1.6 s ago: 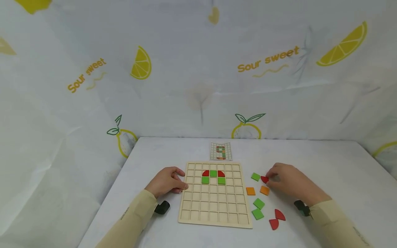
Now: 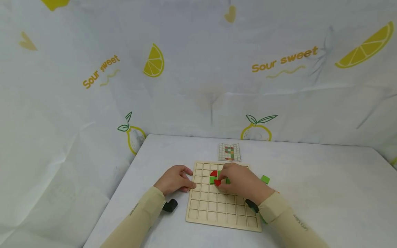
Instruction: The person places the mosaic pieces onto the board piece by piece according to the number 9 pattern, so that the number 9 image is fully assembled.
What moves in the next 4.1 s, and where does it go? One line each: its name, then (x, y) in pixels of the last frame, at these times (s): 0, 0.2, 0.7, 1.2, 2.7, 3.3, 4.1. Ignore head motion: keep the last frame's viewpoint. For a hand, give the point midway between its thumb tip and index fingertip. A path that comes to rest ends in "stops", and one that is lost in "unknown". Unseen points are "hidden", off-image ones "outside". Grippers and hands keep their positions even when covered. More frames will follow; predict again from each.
right hand: (224, 187) (222, 189) (221, 190) (220, 190) (261, 181) (274, 184) (274, 183)

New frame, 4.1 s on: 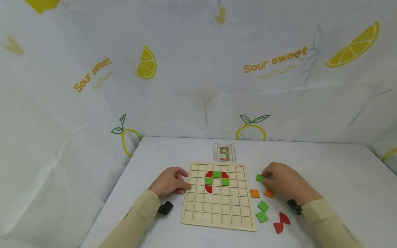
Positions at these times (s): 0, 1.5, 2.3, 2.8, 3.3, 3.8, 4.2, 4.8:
green square tile: (260, 178) (224, 183) (216, 189) stops
orange square tile: (269, 194) (269, 194) (269, 194) (269, 194) (269, 194) (269, 194) (269, 193) (263, 188)
right hand: (268, 182) (231, 188) (225, 193) (225, 192) (244, 192) (274, 197) (277, 197) (270, 193)

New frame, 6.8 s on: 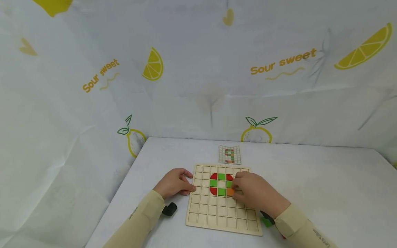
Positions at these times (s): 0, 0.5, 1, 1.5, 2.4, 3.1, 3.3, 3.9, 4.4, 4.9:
green square tile: hidden hidden hidden hidden (268, 208) (268, 204) (261, 201) (235, 198) (232, 200) (231, 201)
right hand: (238, 195) (239, 195) (238, 196) (249, 200) (275, 215) (276, 209) (270, 208) (243, 201) (240, 204) (240, 204)

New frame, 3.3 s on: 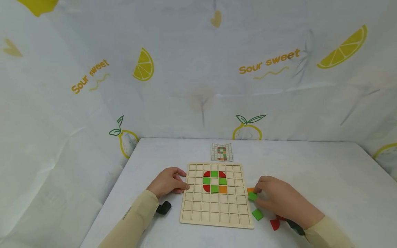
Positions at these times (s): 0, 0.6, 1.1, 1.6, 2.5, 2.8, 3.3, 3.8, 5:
green square tile: (252, 196) (228, 194) (224, 197) stops
green square tile: (258, 214) (258, 214) (258, 214) (258, 214) (258, 214) (258, 214) (258, 214) (258, 214) (254, 203)
right hand: (260, 202) (235, 197) (232, 199) (232, 199) (232, 200) (244, 204) (266, 220) (265, 220) (262, 209)

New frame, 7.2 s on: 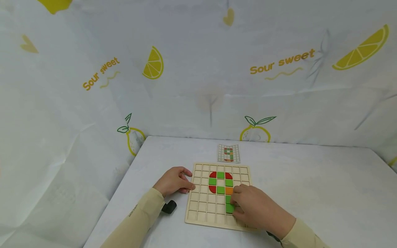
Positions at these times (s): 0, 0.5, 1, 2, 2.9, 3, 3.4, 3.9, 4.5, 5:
red quarter-circle tile: hidden hidden hidden (291, 224) (292, 223) (292, 221) (286, 214) (255, 208) (234, 215) (230, 218)
right hand: (239, 213) (238, 214) (260, 214) (293, 230) (296, 228) (295, 227) (289, 221) (257, 215) (238, 220) (235, 222)

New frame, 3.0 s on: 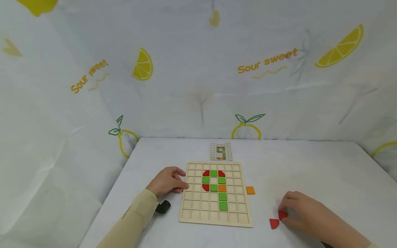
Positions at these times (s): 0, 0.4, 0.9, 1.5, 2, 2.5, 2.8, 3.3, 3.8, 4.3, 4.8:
red quarter-circle tile: (283, 215) (277, 208) (247, 204) (227, 212) (223, 214) stops
right hand: (286, 220) (280, 214) (249, 211) (231, 217) (228, 218) (228, 218) (228, 218) (228, 218) (245, 199) (258, 194) (257, 195)

